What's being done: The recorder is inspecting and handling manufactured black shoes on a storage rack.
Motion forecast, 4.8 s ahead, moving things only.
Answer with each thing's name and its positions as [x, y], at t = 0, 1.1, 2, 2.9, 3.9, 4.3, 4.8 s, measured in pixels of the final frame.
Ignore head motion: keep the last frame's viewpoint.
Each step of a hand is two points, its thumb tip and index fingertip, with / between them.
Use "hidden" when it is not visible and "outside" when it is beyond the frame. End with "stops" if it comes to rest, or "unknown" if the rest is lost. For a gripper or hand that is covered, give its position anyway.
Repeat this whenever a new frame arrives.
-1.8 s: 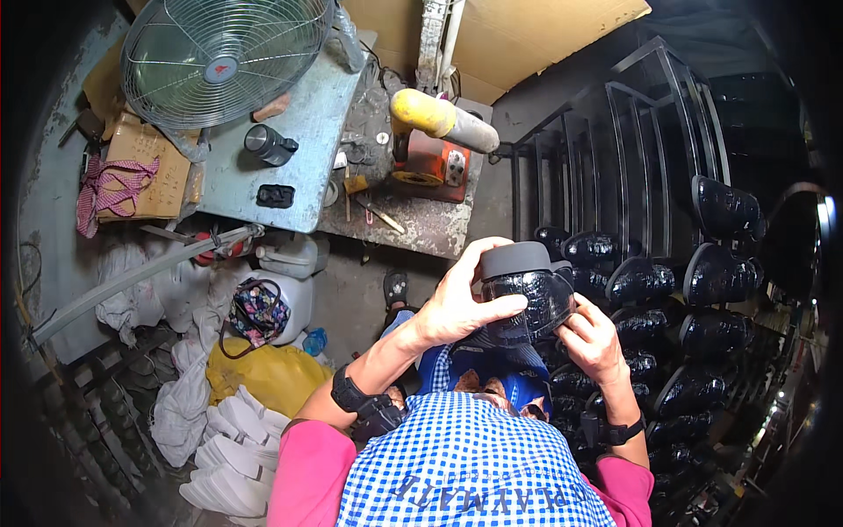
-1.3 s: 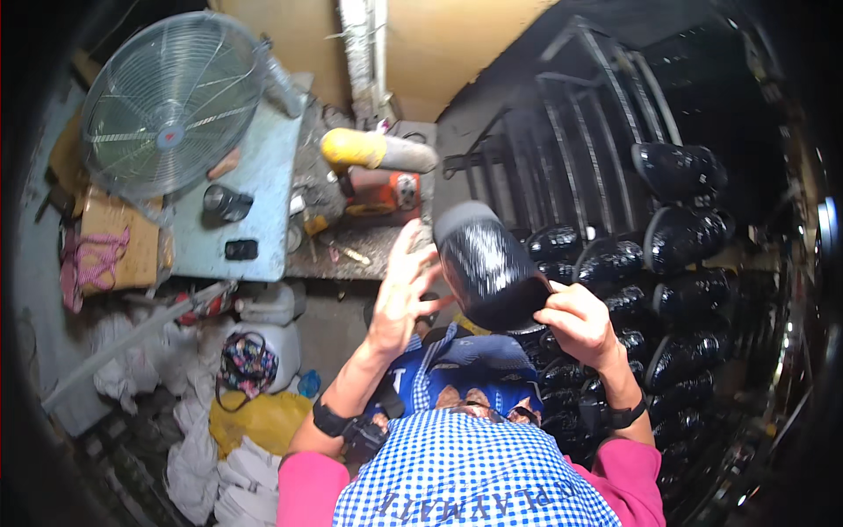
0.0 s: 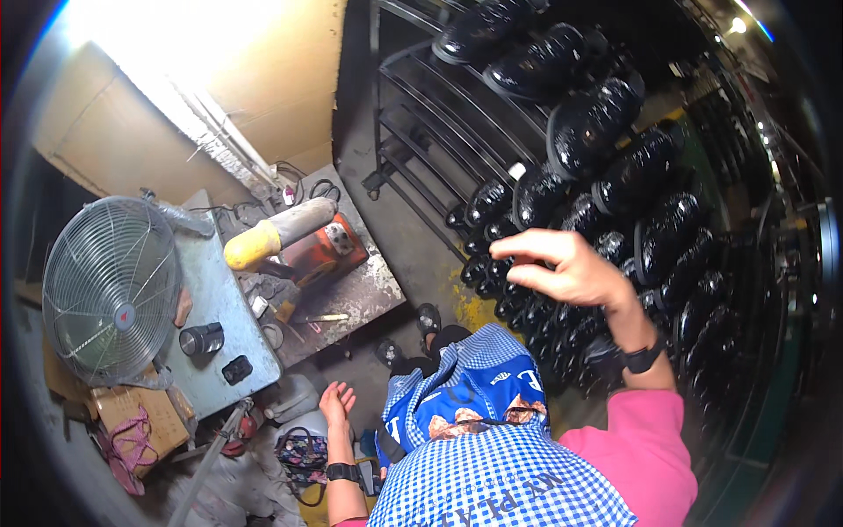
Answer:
glossy black shoe: hidden hidden [475, 267] [475, 267] [475, 267] [475, 267] [516, 244]
left hand: [332, 389]/[334, 382] [412, 385]/[415, 380] [405, 363]/[406, 362] [408, 350]/[409, 350] [386, 367]/[387, 362] stops
right hand: [516, 275]/[500, 250] [511, 356]/[510, 355] unknown

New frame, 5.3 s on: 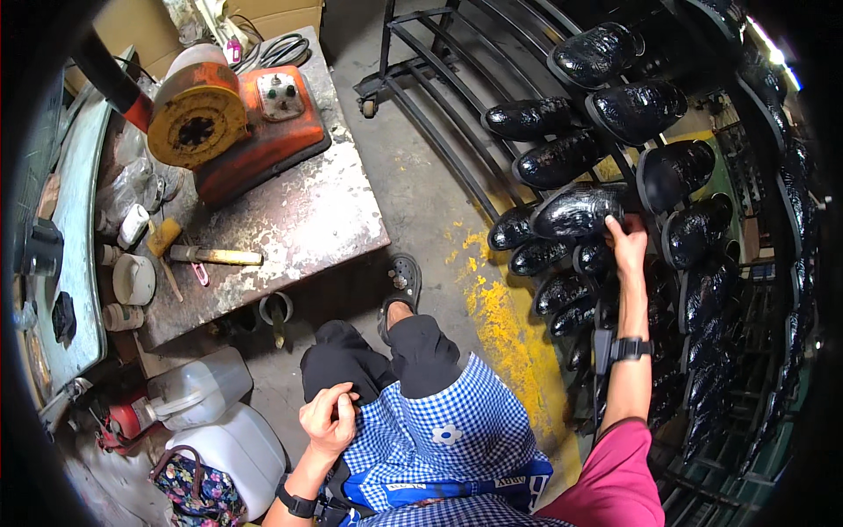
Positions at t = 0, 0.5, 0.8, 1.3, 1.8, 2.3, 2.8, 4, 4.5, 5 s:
glossy black shoe: [577, 211] [505, 223] [463, 152] [396, 10] outside [436, 83] [475, 229] [488, 375] [483, 360] [575, 247]
left hand: [342, 394]/[347, 387] [335, 398]/[342, 390] [337, 398]/[343, 391] [333, 394]/[338, 388] [321, 395]/[326, 387] [331, 392]/[335, 386] [325, 391]/[331, 383] [445, 409]/[417, 341] [417, 388]/[395, 326] [455, 409]/[465, 401]
right hand: [608, 219]/[615, 217] [550, 238]/[564, 231] [494, 157]/[509, 145] outside outside [444, 148]/[453, 137] [513, 300]/[516, 297] [525, 406]/[530, 403] [546, 383]/[548, 380] [591, 245]/[603, 240]

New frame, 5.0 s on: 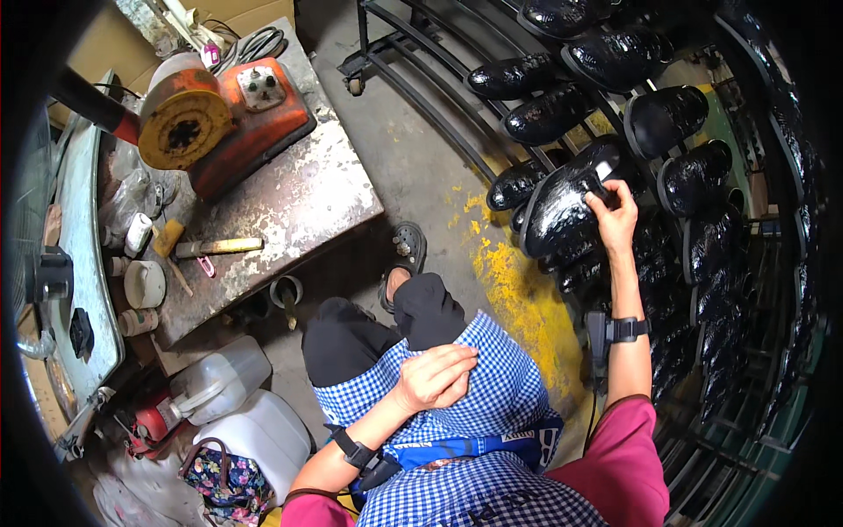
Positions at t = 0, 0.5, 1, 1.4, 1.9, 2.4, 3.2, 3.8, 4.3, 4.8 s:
glossy black shoe: [573, 200] [586, 160] stops
glossy black shoe: [516, 184] [516, 184] [516, 184] [516, 184] [521, 181] [507, 240] [488, 405] [480, 409] [508, 244] [512, 171]
left hand: [462, 369]/[470, 360] [457, 368]/[466, 362] [462, 370]/[466, 363] [456, 377]/[468, 370] [457, 376]/[464, 369] [457, 366]/[467, 357] [412, 371]/[392, 304] [455, 417]/[413, 326] [465, 353]/[474, 341] [458, 359]/[469, 347]
right hand: [588, 197]/[601, 191] [582, 178]/[582, 172] [502, 220]/[505, 231] [517, 207]/[503, 227] [510, 189]/[507, 199] [530, 296]/[516, 294] [559, 383]/[551, 331] [560, 384]/[559, 327] [525, 281]/[521, 267] [496, 203]/[491, 210]

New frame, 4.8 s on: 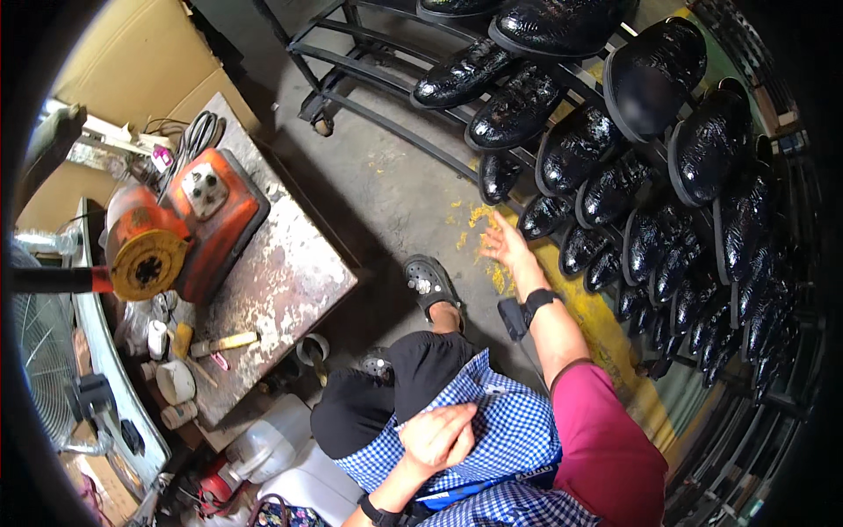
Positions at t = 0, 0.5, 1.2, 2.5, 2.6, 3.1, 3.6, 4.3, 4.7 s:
glossy black shoe: [544, 215] [541, 216] [550, 315] [538, 499] [542, 484] [561, 290] [542, 212] stops
glossy black shoe: [581, 248] [581, 248] [581, 248] [581, 248] [581, 248] [581, 248] [581, 248] [590, 262] [539, 324]
left hand: [461, 421]/[469, 410] [459, 424]/[468, 413] [457, 410]/[465, 402] [468, 440]/[424, 382] [468, 432]/[428, 376] [486, 404]/[491, 388] [483, 410]/[490, 397] [476, 412]/[481, 402] [470, 402]/[474, 393]
right hand: [494, 214]/[494, 219] [540, 218]/[529, 225] [578, 347]/[562, 349] [590, 416]/[602, 369] [588, 413]/[597, 365] [564, 308]/[560, 298] [541, 239]/[534, 254] [593, 273]/[582, 272] [581, 350]/[569, 349]

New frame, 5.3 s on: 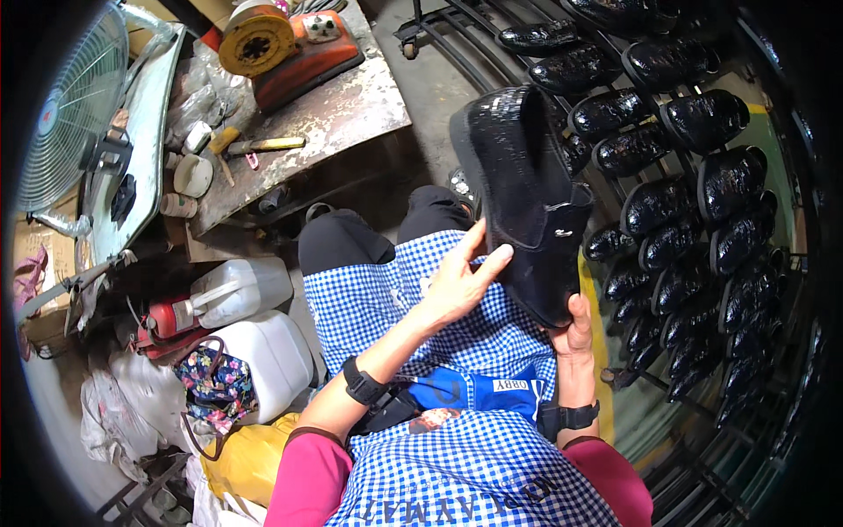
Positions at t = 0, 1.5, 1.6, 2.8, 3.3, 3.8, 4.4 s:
glossy black shoe: [524, 204] [467, 221] [467, 220] [442, 231] [440, 232] [437, 232] [433, 239]
left hand: [510, 253]/[497, 214] [477, 263]/[462, 219] [476, 268]/[462, 219] [460, 274]/[450, 228] [457, 274]/[447, 231] [454, 272]/[446, 235] [452, 273]/[444, 242]
right hand: [577, 297]/[552, 269] [527, 304]/[507, 286] [527, 303]/[507, 286] unknown

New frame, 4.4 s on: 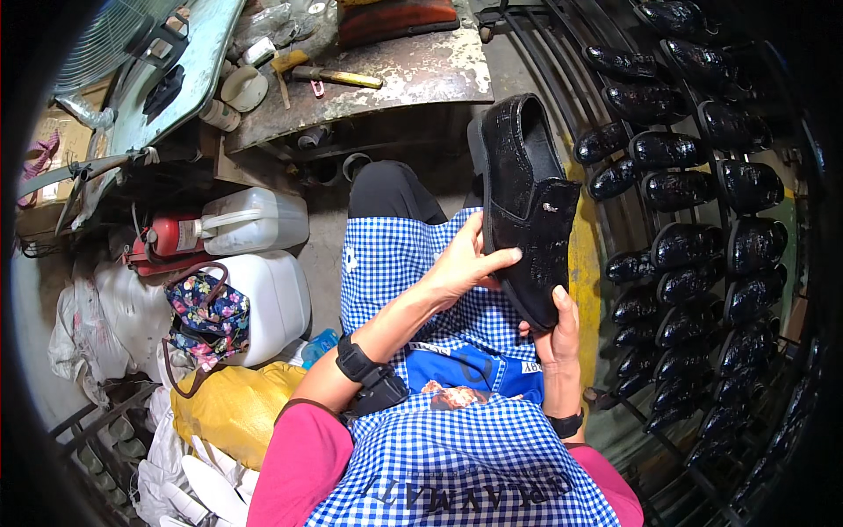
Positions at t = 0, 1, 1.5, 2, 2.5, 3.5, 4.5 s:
glossy black shoe: [527, 211] [528, 214] [532, 213] [534, 212] [539, 243] [611, 266] [627, 222]
glossy black shoe: [631, 266] [631, 266] [631, 266] [631, 266] [631, 266] hidden [609, 284]
left hand: [518, 250]/[510, 221] [513, 250]/[505, 216] [519, 251]/[510, 218] [516, 248]/[508, 216] [469, 191]/[471, 153] [524, 241]/[541, 232] [523, 257]/[532, 252]
right hand: [559, 289]/[536, 282] [557, 290]/[537, 282] [559, 289]/[537, 280] [561, 288]/[536, 281] [584, 323]/[608, 274] [590, 299]/[585, 294] [620, 292]/[611, 293]

